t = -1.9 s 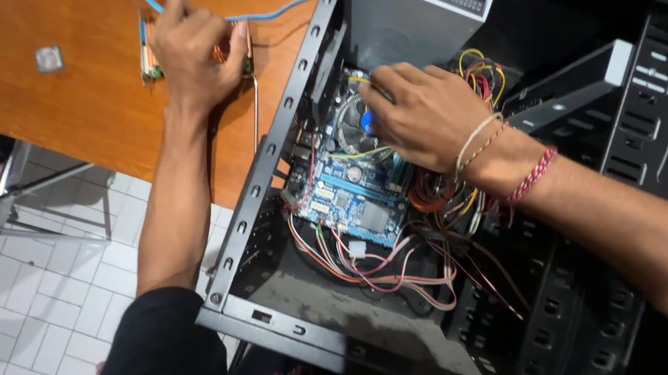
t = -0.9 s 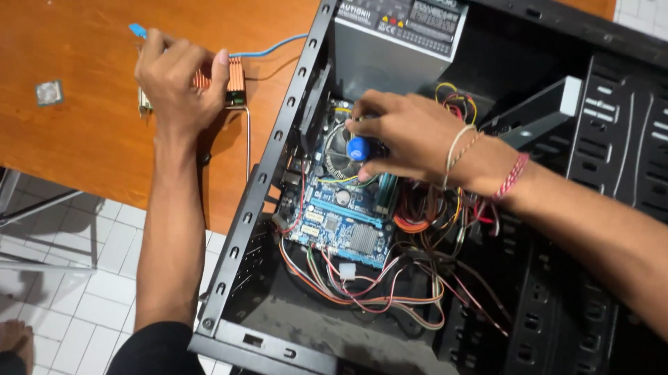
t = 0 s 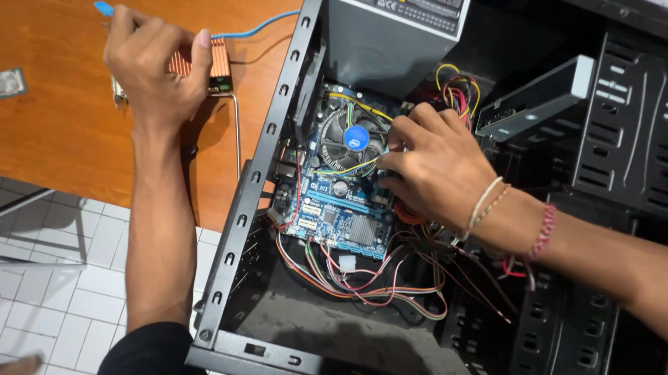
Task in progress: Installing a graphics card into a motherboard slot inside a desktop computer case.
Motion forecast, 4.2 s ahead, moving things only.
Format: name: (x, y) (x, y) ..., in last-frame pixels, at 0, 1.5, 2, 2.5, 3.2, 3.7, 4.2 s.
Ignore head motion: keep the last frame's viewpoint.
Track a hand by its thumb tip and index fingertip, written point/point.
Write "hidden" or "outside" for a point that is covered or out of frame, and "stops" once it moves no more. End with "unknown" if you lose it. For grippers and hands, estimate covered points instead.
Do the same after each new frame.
graphics card with copper heatsink: (179, 65) (179, 65) (179, 65) (179, 65) (179, 65) (174, 70) (146, 83)
right hand: (379, 186)/(387, 168) (374, 189)/(393, 177) (375, 181)/(396, 181) (382, 168)/(395, 179) (376, 174)/(390, 179) (387, 212)/(406, 200) (445, 228)/(455, 204)

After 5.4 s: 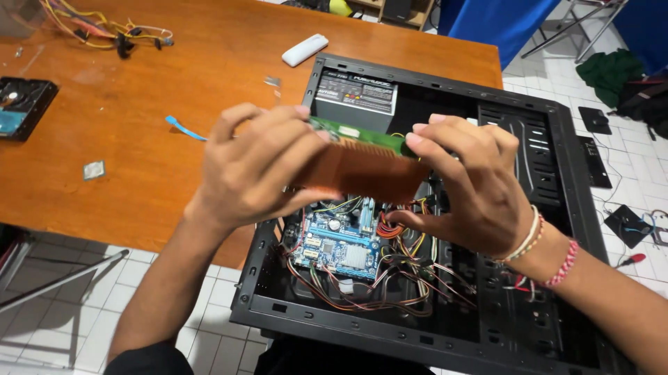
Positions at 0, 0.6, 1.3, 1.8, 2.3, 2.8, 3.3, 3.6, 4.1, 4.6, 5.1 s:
graphics card with copper heatsink: (355, 164) (373, 179) (380, 194) (373, 213) (353, 206) (352, 203) (358, 182) (365, 177) stops
left hand: (346, 190)/(318, 134) (363, 197)/(353, 171) (366, 210)/(377, 173) (363, 215)/(386, 172) (359, 214)/(391, 180) (335, 205)/(384, 183) (319, 214)/(343, 146) (340, 183)/(342, 149) (340, 152)/(344, 117) (340, 141)/(350, 118) (335, 137)/(351, 112)
right hand: (381, 214)/(416, 140) (403, 214)/(421, 179) (407, 258)/(411, 248) (395, 259)/(425, 229) (383, 211)/(381, 155) (388, 208)/(389, 159) (398, 198)/(411, 175) (394, 190)/(414, 166) (403, 236)/(410, 160) (419, 207)/(412, 172) (416, 190)/(409, 179)

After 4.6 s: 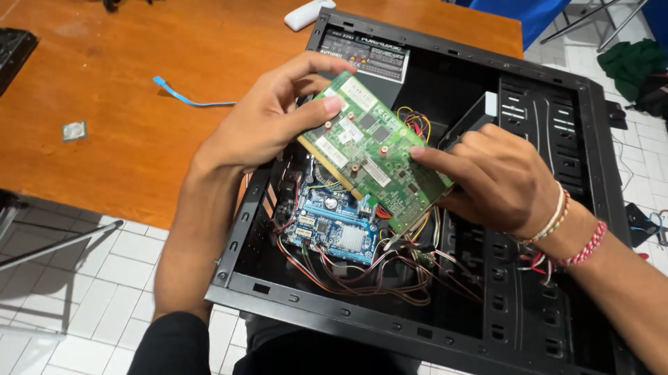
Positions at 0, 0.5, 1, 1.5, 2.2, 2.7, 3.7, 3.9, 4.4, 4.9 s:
graphics card with copper heatsink: (374, 152) (370, 150) (379, 150) (384, 154) (393, 160) (346, 107) (346, 110) (345, 111) (341, 105) (339, 103)
left hand: (339, 102)/(353, 76) (333, 97)/(354, 69) (341, 114)/(362, 91) (330, 133)/(370, 116) (344, 162)/(363, 134) (336, 132)/(325, 104) (333, 131)/(325, 114) (333, 131)/(325, 116) (330, 127)/(319, 108) (329, 124)/(318, 109)
right hand: (425, 187)/(421, 145) (424, 168)/(417, 153) (438, 159)/(425, 148) (428, 179)/(420, 146) (431, 225)/(470, 145) (391, 272)/(372, 222) (398, 263)/(376, 223) (398, 263)/(372, 222) (395, 257)/(361, 204) (398, 266)/(371, 219)

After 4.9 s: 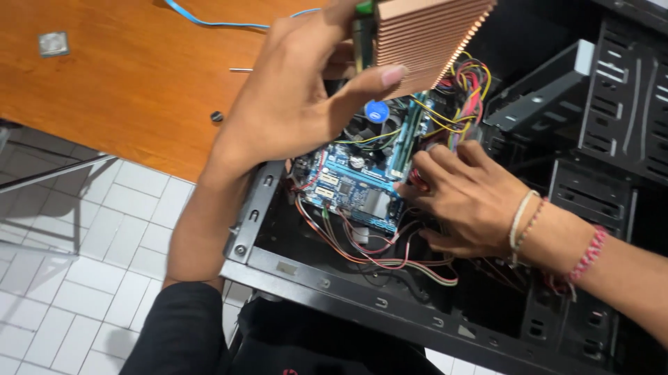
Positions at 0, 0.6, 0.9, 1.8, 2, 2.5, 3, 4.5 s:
graphics card with copper heatsink: (420, 37) (414, 39) (413, 37) (414, 45) (416, 47) (418, 48) (419, 46) (414, 57)
left hand: (402, 70)/(382, 44) (402, 70)/(385, 20) (401, 71)/(390, 8) (404, 72)/(387, 31) (404, 74)/(388, 35) (405, 76)/(389, 34) (401, 73)/(397, 13) (395, 80)/(382, 52)
right hand: (427, 240)/(405, 187) (426, 235)/(398, 183) (427, 231)/(400, 185) (425, 228)/(407, 188) (425, 230)/(406, 188) (429, 226)/(413, 193) (429, 227)/(414, 194) (329, 183)/(341, 172)

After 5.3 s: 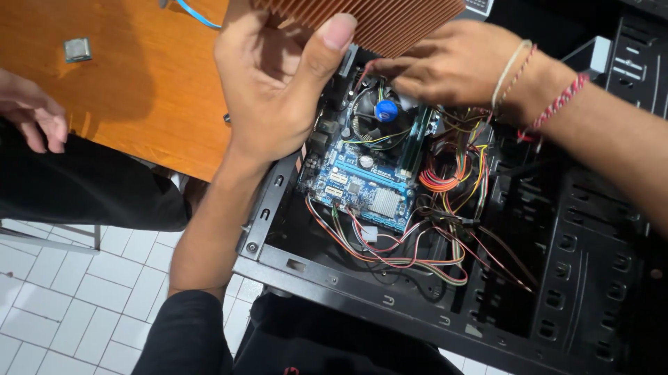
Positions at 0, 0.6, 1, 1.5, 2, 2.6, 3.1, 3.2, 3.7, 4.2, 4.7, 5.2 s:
graphics card with copper heatsink: (360, 15) (364, 19) (352, 17) (335, 2) (336, 12) (330, 8) (331, 8) (330, 8) (323, 7) (331, 15) (350, 31) (361, 42)
left hand: (342, 25)/(313, 48) (342, 27)/(331, 32) (342, 27)/(322, 33) (342, 24)/(321, 43) (347, 29)/(334, 34) (345, 28)/(325, 44) (344, 26)/(321, 20) (342, 27)/(318, 27) (334, 30)/(303, 25) (343, 24)/(314, 30) (345, 39)/(313, 23) (370, 70)/(359, 9)
right hand: (406, 77)/(409, 82) (397, 58)/(401, 72) (414, 106)/(395, 86) (454, 83)/(460, 87) (455, 81)/(454, 81) (456, 99)/(466, 106) (465, 89)/(468, 90) (465, 80)/(472, 83) (450, 121)/(462, 129) (460, 119)/(465, 125) (455, 120)/(451, 117) (456, 111)/(495, 45)

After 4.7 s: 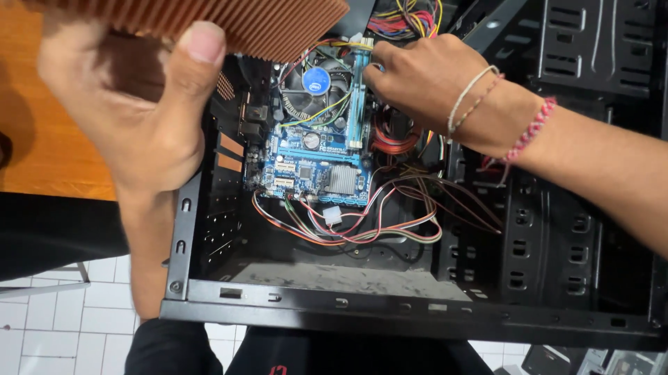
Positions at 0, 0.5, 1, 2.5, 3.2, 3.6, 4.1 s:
graphics card with copper heatsink: (204, 17) (226, 28) (403, 83) (466, 62) (448, 54) (434, 73) (414, 75)
left hand: (202, 29)/(144, 19) (251, 61)/outside (322, 133)/(323, 76) (323, 199)/(313, 14) (321, 176)/(316, 21) (322, 172)/(316, 105) (322, 200)/(316, 46)
right hand: (397, 79)/(392, 77) (380, 80)/outside (345, 129)/(336, 55) (548, 35)/(465, 4) (475, 67)/(424, 28) (421, 122)/(392, 60) (395, 143)/(368, 76)

